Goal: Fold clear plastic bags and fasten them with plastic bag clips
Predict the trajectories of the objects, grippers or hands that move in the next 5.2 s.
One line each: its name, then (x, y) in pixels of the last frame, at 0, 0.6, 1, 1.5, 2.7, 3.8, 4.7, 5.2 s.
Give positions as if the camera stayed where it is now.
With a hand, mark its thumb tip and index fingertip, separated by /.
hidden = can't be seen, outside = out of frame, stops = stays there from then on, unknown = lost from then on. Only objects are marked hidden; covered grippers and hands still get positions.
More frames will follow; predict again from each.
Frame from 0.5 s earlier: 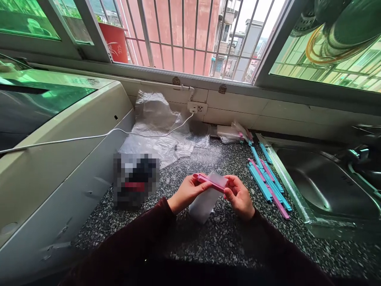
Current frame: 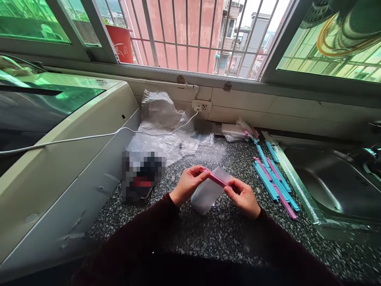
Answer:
clear plastic bag: (208, 193) (207, 190) (208, 190) (219, 186) (207, 193) (242, 127) (234, 130) (234, 130)
pink bag clip: (216, 179) (215, 178) (216, 177) (223, 170) (215, 177) (253, 125) hidden hidden
left hand: (212, 172)/(210, 175) (209, 169)/(207, 174) (210, 170)/(209, 174) (219, 191)/(217, 190) (214, 174)/(211, 174) (235, 121)/(232, 117) (173, 145)/(173, 148) (152, 141)/(154, 145)
right hand: (223, 187)/(226, 190) (223, 186)/(223, 187) (224, 186)/(225, 188) (236, 179)/(234, 182) (225, 185)/(224, 181) (253, 130)/(254, 132) (217, 140)/(217, 142) (172, 145)/(171, 146)

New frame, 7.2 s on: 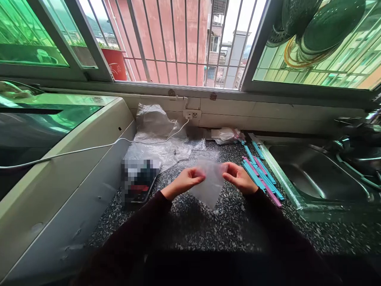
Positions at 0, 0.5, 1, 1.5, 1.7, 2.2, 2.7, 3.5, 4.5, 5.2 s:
clear plastic bag: (208, 183) (203, 176) (207, 171) (205, 172) (204, 173) (204, 175) (205, 173) (205, 184) stops
left hand: (207, 178)/(206, 176) (201, 175)/(200, 169) (202, 177)/(202, 172) (201, 174)/(200, 173) (200, 174)/(199, 174) (198, 172)/(197, 174) (199, 175)/(199, 175) (195, 177)/(203, 178) (203, 175)/(202, 176) (206, 180)/(204, 182)
right hand: (222, 175)/(219, 171) (210, 176)/(213, 180) (212, 178)/(216, 181) (212, 178)/(214, 181) (213, 177)/(215, 179) (217, 174)/(218, 171) (214, 178)/(216, 180) (216, 176)/(214, 178) (211, 188)/(218, 191) (221, 177)/(221, 179)

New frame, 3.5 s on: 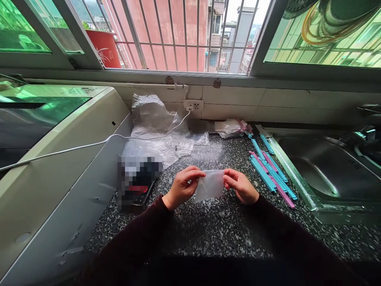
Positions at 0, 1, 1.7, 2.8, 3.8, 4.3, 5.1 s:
clear plastic bag: (210, 185) (207, 189) (209, 187) (207, 185) (203, 192) (197, 186) (202, 188)
pink bag clip: (270, 160) (270, 160) (270, 160) (270, 148) (208, 181) (205, 175) (209, 174)
left hand: (199, 178)/(207, 179) (207, 176)/(206, 175) (211, 180)/(209, 181) (208, 178)/(205, 181) (210, 180)/(208, 182) (203, 171)/(199, 175) (203, 180)/(206, 179)
right hand: (223, 176)/(220, 177) (217, 189)/(224, 192) (228, 177)/(227, 178) (267, 155)/(271, 158) (212, 183)/(216, 183) (219, 180)/(219, 177) (215, 180)/(215, 179)

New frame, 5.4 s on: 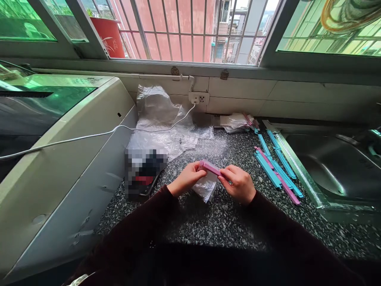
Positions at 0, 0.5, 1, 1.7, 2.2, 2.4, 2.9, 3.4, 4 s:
clear plastic bag: (205, 184) (204, 184) (205, 184) (203, 184) (200, 177) (199, 177) (200, 178) (206, 176) (206, 176)
pink bag clip: (213, 168) (211, 170) (210, 168) (210, 168) (227, 167) (227, 168) (225, 168) (236, 161) (224, 173)
left hand: (208, 174)/(210, 172) (205, 159)/(205, 173) (203, 158)/(205, 171) (201, 157)/(202, 169) (193, 151)/(196, 163) (190, 148)/(194, 161) (193, 151)/(200, 163) (208, 166)/(207, 165) (207, 164)/(208, 166)
right hand: (220, 175)/(219, 175) (221, 175)/(218, 174) (222, 174)/(217, 170) (223, 175)/(217, 170) (236, 169)/(234, 165) (234, 171)/(235, 167) (227, 170)/(225, 168) (235, 163)/(234, 161) (225, 174)/(223, 172)

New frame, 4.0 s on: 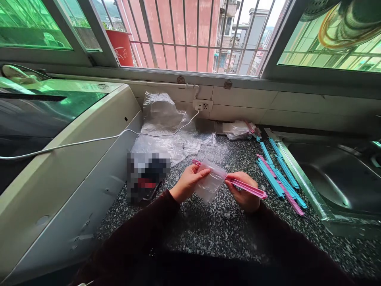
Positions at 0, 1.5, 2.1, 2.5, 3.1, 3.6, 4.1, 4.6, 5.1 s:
clear plastic bag: (210, 182) (214, 184) (216, 187) (222, 184) (223, 184) (218, 183) (208, 181) stops
pink bag clip: (228, 180) (217, 183) (217, 181) (222, 178) (225, 176) (219, 175) (212, 174) stops
left hand: (211, 170)/(211, 172) (214, 176)/(212, 178) (221, 183)/(215, 185) (222, 185)/(219, 183) (218, 181)/(215, 187) (218, 179)/(214, 177) (206, 167)/(205, 172) (205, 166)/(204, 172) (204, 165)/(202, 172)
right hand: (228, 181)/(226, 178) (226, 184)/(226, 176) (229, 177)/(229, 180) (237, 173)/(235, 175) (238, 172)/(236, 170) (233, 174)/(233, 174) (219, 187)/(222, 190) stops

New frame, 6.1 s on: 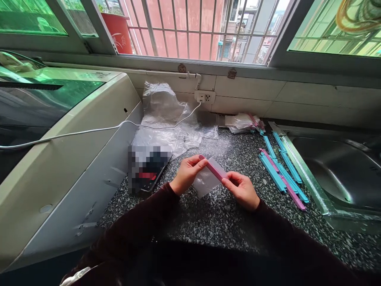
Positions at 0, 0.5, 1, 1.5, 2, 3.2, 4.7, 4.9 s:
clear plastic bag: (207, 177) (218, 165) (213, 173) (214, 172) (233, 139) (230, 124) (239, 123) (239, 123)
pink bag clip: (214, 171) (225, 157) (215, 165) (216, 167) (239, 129) (244, 118) (255, 121) (255, 121)
clear plastic bag: hidden hidden hidden hidden hidden hidden (214, 162) (221, 172)
left hand: (208, 160)/(204, 169) (217, 173)/(212, 177) (215, 166)/(213, 166) (215, 167)/(213, 167) (229, 143)/(228, 147) (220, 125)/(218, 125) (207, 156)/(200, 161) (214, 161)/(208, 167)
right hand: (221, 180)/(223, 183) (233, 167)/(233, 171) (226, 173)/(226, 176) (221, 178)/(223, 169) (245, 139)/(245, 141) (239, 124)/(240, 125) (214, 180)/(217, 186) (215, 190)/(218, 195)

